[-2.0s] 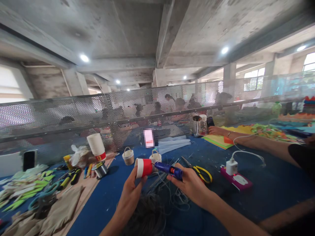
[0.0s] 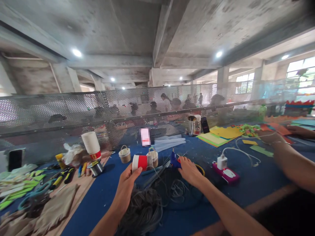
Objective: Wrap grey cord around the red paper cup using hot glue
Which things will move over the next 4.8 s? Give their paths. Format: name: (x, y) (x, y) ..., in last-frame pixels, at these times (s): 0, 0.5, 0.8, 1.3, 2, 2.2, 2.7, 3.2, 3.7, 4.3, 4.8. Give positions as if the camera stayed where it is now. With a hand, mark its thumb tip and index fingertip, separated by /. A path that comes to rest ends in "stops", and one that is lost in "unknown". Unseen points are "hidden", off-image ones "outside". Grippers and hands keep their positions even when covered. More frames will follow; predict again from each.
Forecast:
red and white paper cup: (142, 163) (143, 163) (143, 164) (143, 165) (147, 167) (147, 168) (147, 167) (148, 167) (149, 168) (150, 168) (149, 164)
blue hot glue gun: (175, 161) (176, 162) (184, 167) stops
left hand: (142, 166)/(143, 158) (143, 166)/(146, 160) (144, 167)/(146, 162) (143, 166)/(144, 165) (147, 169)/(147, 172) (147, 169)/(147, 173) (148, 170)/(148, 172) (148, 171)/(148, 173) (148, 171)/(149, 172) (150, 173)/(152, 166) (149, 171)/(150, 165)
right hand: (181, 169)/(179, 162) (179, 170)/(178, 163) (171, 165)/(170, 159) (156, 162)/(156, 165) (156, 157)/(155, 159) (156, 157)/(156, 159) (157, 159)/(157, 159) (157, 159)/(157, 160) (156, 161)/(157, 161) (157, 162)/(159, 163) (157, 169)/(152, 160)

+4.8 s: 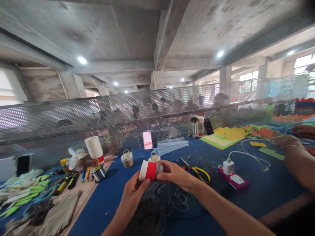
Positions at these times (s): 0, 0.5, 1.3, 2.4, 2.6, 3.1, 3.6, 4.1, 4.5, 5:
red and white paper cup: (151, 170) (148, 173) (146, 172) (147, 174) (146, 175) (146, 176) (147, 178) (148, 180) stops
left hand: (151, 177)/(152, 171) (145, 173)/(149, 169) (144, 172)/(148, 168) (151, 179)/(150, 171) (153, 181)/(150, 173) (152, 182)/(150, 174) (154, 183)/(151, 177) (154, 184)/(151, 181) (153, 186)/(151, 183) (153, 187)/(151, 183)
right hand: (159, 176)/(154, 165) (156, 184)/(154, 163) (158, 177)/(156, 162) (158, 174)/(158, 167) (157, 175)/(157, 168) (157, 176)/(155, 168) (159, 175)/(158, 174) (159, 172)/(159, 173) stops

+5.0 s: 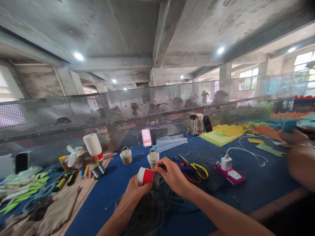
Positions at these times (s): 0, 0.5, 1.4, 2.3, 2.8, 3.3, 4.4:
red and white paper cup: (148, 177) (149, 177) (150, 179) (153, 176) (153, 175) (153, 174) (149, 165)
left hand: (152, 183)/(150, 179) (152, 184)/(150, 180) (156, 189)/(154, 180) (152, 177)/(156, 169) (145, 177)/(149, 170) (146, 171)/(152, 169) (142, 168)/(147, 167)
right hand: (157, 168)/(157, 170) (156, 168)/(157, 170) (158, 167)/(157, 169) (161, 163)/(160, 165) (162, 162)/(161, 164) (162, 161)/(161, 163) (157, 168)/(156, 158)

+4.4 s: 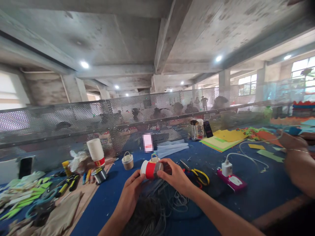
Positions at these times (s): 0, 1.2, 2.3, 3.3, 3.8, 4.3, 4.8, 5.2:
red and white paper cup: (151, 170) (149, 172) (142, 172) (138, 173) stops
blue hot glue gun: (188, 174) (188, 174) (179, 166) (157, 178) stops
left hand: (145, 173)/(149, 172) (147, 176)/(151, 171) (142, 174)/(146, 169) (135, 172)/(139, 171) (134, 173)/(136, 173) stops
right hand: (159, 173)/(158, 163) (159, 182)/(155, 166) (185, 168)/(184, 164) (160, 185)/(163, 185) (160, 187)/(163, 187) (160, 186)/(165, 187) stops

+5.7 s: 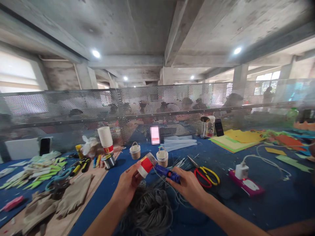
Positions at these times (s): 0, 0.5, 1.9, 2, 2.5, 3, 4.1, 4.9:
blue hot glue gun: (168, 174) (169, 174) (169, 172) (169, 172) (169, 172) (169, 171) (171, 169) (172, 166)
left hand: (143, 164)/(144, 162) (145, 165)/(145, 163) (146, 164)/(146, 164) (146, 164)/(146, 164) (146, 164)/(147, 164) (147, 165)/(148, 164) (151, 168)/(151, 164) (151, 172)/(151, 168)
right hand: (169, 179)/(175, 181) (170, 179)/(174, 181) (170, 178)/(174, 181) (169, 178)/(175, 181) (169, 178)/(174, 179) (170, 178)/(174, 179) (171, 175)/(176, 178) (171, 173)/(174, 176)

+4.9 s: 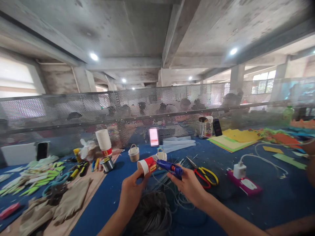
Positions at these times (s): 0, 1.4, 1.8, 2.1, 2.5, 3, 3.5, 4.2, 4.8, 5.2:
blue hot glue gun: (170, 168) (166, 175) (166, 174) (166, 175) (166, 175) (173, 165) (186, 164) (184, 169) (193, 173) (193, 173)
left hand: (150, 174)/(149, 170) (143, 166)/(143, 165) (141, 166)/(141, 165) (141, 166)/(139, 166) (141, 166)/(140, 166) (141, 166)/(139, 166) (142, 166)/(140, 166) (144, 169)/(143, 166) (144, 168)/(144, 167) (146, 169)/(147, 170)
right hand: (169, 174)/(173, 177) (167, 180)/(172, 182) (168, 180)/(172, 181) (168, 181)/(172, 181) (167, 181)/(173, 183) (172, 172)/(173, 163) (194, 172)/(190, 162) (187, 173)/(184, 165) (162, 171)/(161, 173) (158, 173)/(158, 173)

